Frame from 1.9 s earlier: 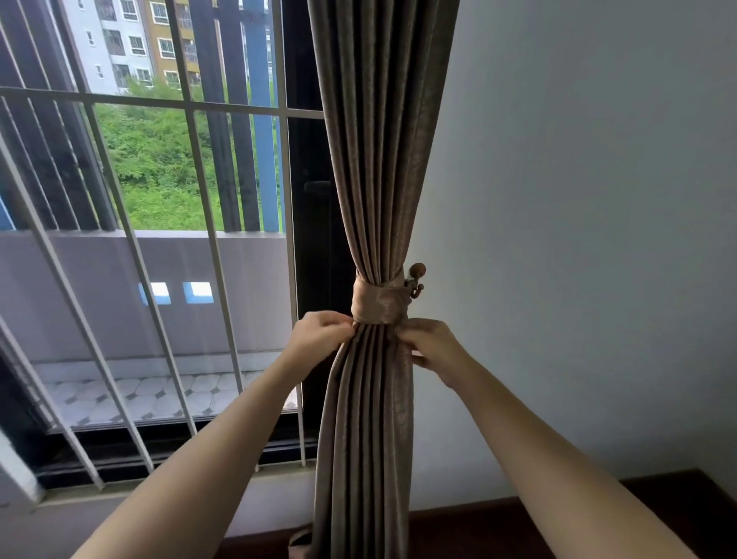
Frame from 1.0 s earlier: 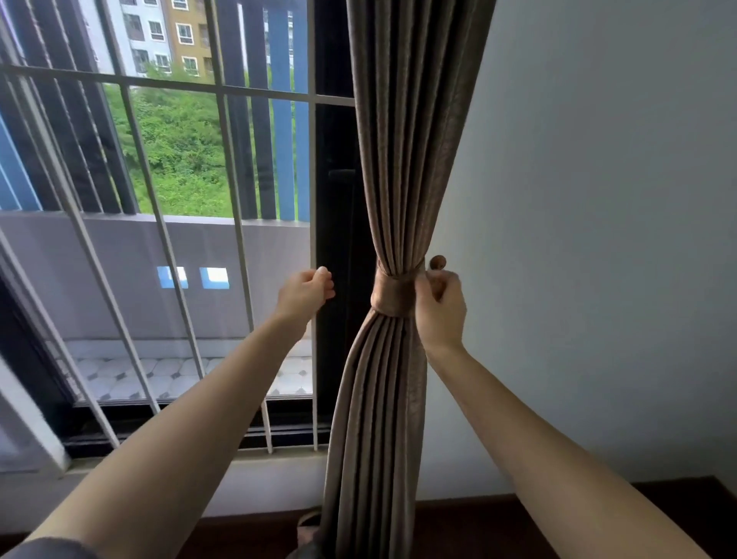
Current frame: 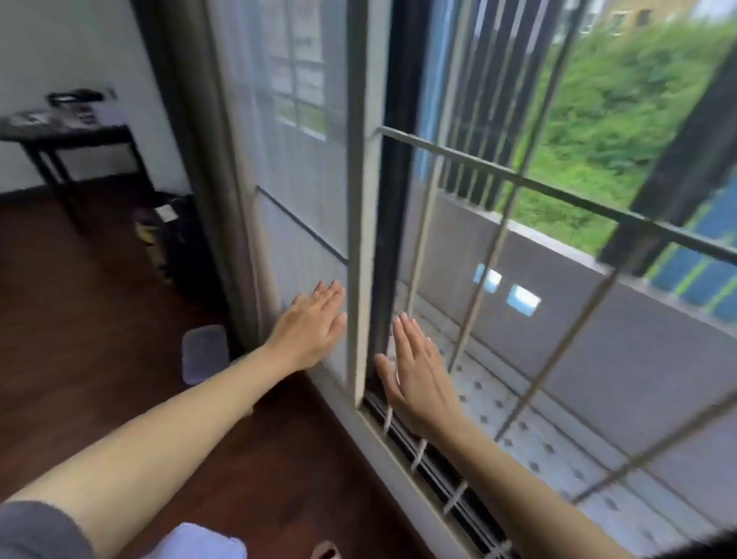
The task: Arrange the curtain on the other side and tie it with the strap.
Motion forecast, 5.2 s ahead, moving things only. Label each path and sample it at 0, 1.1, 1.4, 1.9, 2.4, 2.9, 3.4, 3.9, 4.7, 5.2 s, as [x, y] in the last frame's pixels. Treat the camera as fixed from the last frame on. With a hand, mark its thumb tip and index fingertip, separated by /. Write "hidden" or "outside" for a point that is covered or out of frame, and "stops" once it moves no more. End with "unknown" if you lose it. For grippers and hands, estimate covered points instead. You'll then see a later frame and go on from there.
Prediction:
brown pleated curtain: [213, 184] [213, 184] [213, 184] [215, 138] [204, 145] [209, 144] [206, 151] [199, 147] [210, 155] [210, 156]
left hand: [344, 314]/[343, 282] [127, 154]/[124, 146] [144, 134]/[146, 125] [180, 145]/[179, 130] [176, 148]/[187, 141] [175, 150]/[186, 151] [181, 151]/[171, 150] [178, 150]/[186, 142] [184, 153]/[180, 157] [183, 156]/[173, 154]
right hand: [379, 355]/[396, 313] [144, 188]/[162, 175] [145, 175]/[168, 169] [165, 177]/[186, 166] [172, 181]/[193, 170] [174, 195]/[193, 180] [173, 198]/[190, 188] [184, 172]/[198, 156] [179, 200]/[194, 188] [181, 200]/[196, 194]

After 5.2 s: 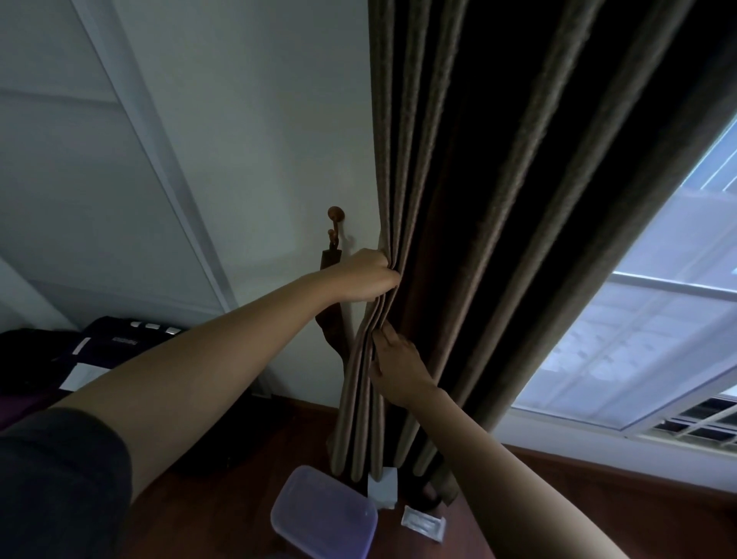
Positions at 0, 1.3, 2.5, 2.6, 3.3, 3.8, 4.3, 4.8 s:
brown pleated curtain: [461, 254] [457, 259] [460, 256] [461, 255] [471, 255] [482, 260] [469, 253] [457, 257]
left hand: [397, 280]/[386, 288] [401, 270]/[396, 283] [425, 275]/[417, 292] [426, 273]/[417, 288] [448, 273]/[435, 282] [476, 279]/[450, 295] [448, 275]/[452, 279] [459, 279]/[455, 293]
right hand: [372, 361]/[370, 331] [400, 367]/[392, 330] [475, 268]/[493, 239] [463, 288]/[473, 256] [440, 347]/[438, 326] [427, 361]/[427, 336] [537, 282]/[576, 253] [452, 337]/[448, 302]

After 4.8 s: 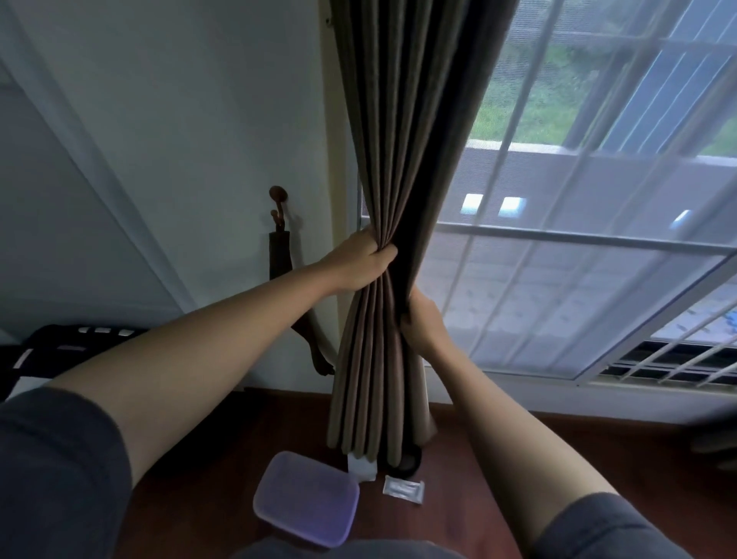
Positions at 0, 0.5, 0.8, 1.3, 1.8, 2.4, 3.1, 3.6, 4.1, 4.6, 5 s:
brown pleated curtain: [397, 225] [396, 220] [405, 226] [392, 228] [388, 219] [415, 220] [211, 201] [124, 195] [162, 191] [322, 189] [393, 174]
brown fabric tieback strap: [282, 267] [282, 267] [282, 267] [282, 267] [282, 267] [282, 267] [282, 267] [264, 276] [312, 268] [413, 251] [459, 256]
left hand: [394, 245]/[390, 258] [400, 240]/[400, 247] [434, 256]/[410, 258] [382, 256]/[387, 260] [381, 241]/[383, 235] [448, 266]/[433, 239] [252, 242]/[235, 211] [181, 230]/[166, 197] [217, 227]/[202, 194] [346, 230]/[327, 198] [418, 209]/[386, 194]
right hand: [399, 304]/[394, 270] [385, 316]/[383, 273] [384, 326]/[378, 278] [441, 227]/[416, 223] [396, 258]/[389, 255] unknown

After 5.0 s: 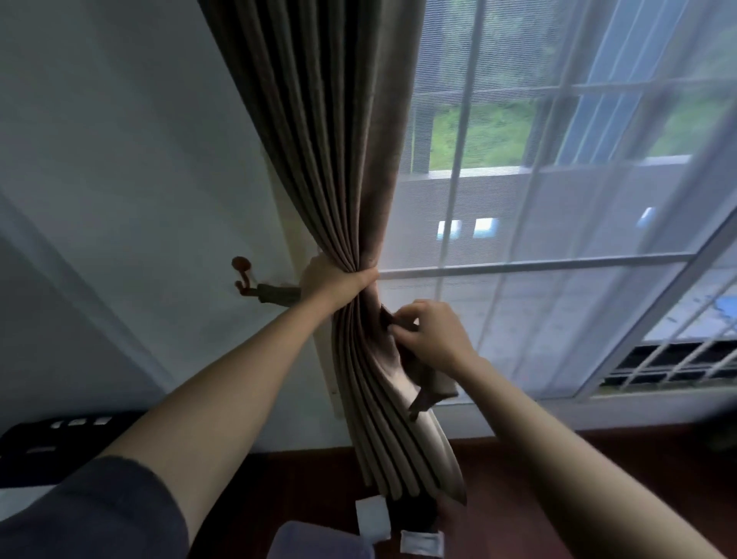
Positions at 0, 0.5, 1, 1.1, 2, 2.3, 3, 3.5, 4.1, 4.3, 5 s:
brown pleated curtain: [351, 236] [338, 237] [319, 229] [318, 232] [330, 233] [331, 229] [333, 240] [337, 246] [334, 255] stops
brown fabric tieback strap: [403, 346] [421, 352] [364, 420] [346, 409] [288, 319] [293, 317] [275, 350] [258, 307] [247, 292] [244, 290] [207, 290]
left hand: [379, 269]/[348, 255] [360, 269]/[325, 258] [348, 256]/[318, 254] [347, 258]/[321, 255] [357, 263]/[346, 256] [358, 263]/[344, 255] [359, 283]/[350, 263] [363, 282]/[354, 258] [317, 349]/[312, 318] [315, 336]/[314, 317] [314, 299]/[320, 290]
right hand: [391, 326]/[391, 325] [407, 335]/[397, 328] [352, 364]/[345, 356] [323, 368]/[317, 357] [328, 314]/[341, 311] [334, 312]/[343, 315] [326, 336]/[358, 312] [315, 313]/[346, 308] [332, 311]/[344, 302] [332, 316]/[346, 304] [324, 330]/[337, 318]

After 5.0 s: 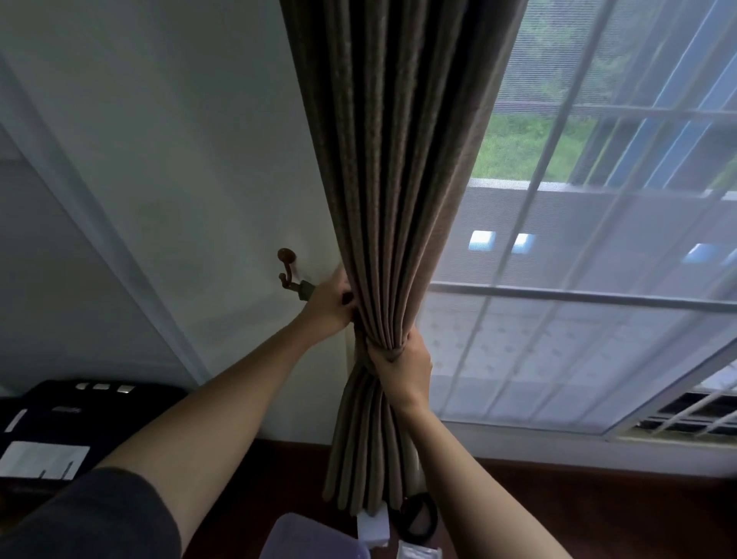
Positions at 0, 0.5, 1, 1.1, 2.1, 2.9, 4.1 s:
brown fabric tieback strap: [359, 326] [375, 363] [376, 368] [376, 366] [380, 359] [375, 360] [398, 378]
left hand: [360, 303]/[368, 294] [384, 367]/[388, 327] [389, 364]/[392, 330] [390, 364]/[392, 327] [359, 349]/[367, 330] [357, 334]/[362, 340] [395, 354]/[375, 367]
right hand: [368, 337]/[383, 326] [402, 370]/[385, 335] [400, 350]/[395, 316] [401, 349]/[395, 318] [396, 345]/[422, 358] [408, 344]/[429, 369] [386, 447]/[375, 414]

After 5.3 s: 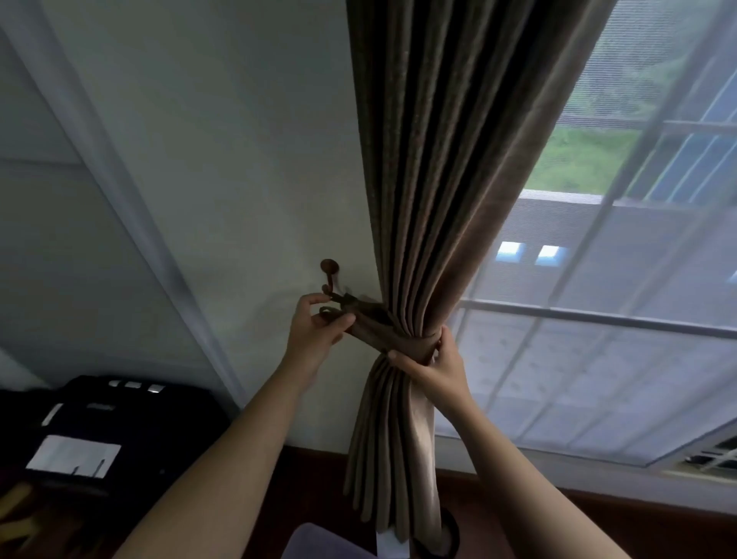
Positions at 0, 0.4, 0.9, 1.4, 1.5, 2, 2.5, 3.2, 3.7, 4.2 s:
brown pleated curtain: [420, 271] [409, 262] [402, 260] [403, 259] [403, 260] [408, 272] [371, 288] [393, 286] stops
left hand: [350, 316]/[331, 300] [336, 291]/[319, 283] [336, 298]/[334, 300] [323, 313]/[318, 296] [326, 313]/[320, 297] [355, 361]/[371, 344] [357, 398]/[355, 387] [358, 382]/[352, 385] [352, 380]/[350, 387] [352, 400]/[353, 398]
right hand: [392, 358]/[418, 323] [393, 343]/[414, 306] [397, 350]/[419, 305] [408, 367]/[419, 317] [416, 378]/[419, 329] [423, 397]/[428, 344] [387, 381]/[378, 343] [380, 381]/[389, 382] [393, 378]/[400, 377] [402, 376]/[404, 368]

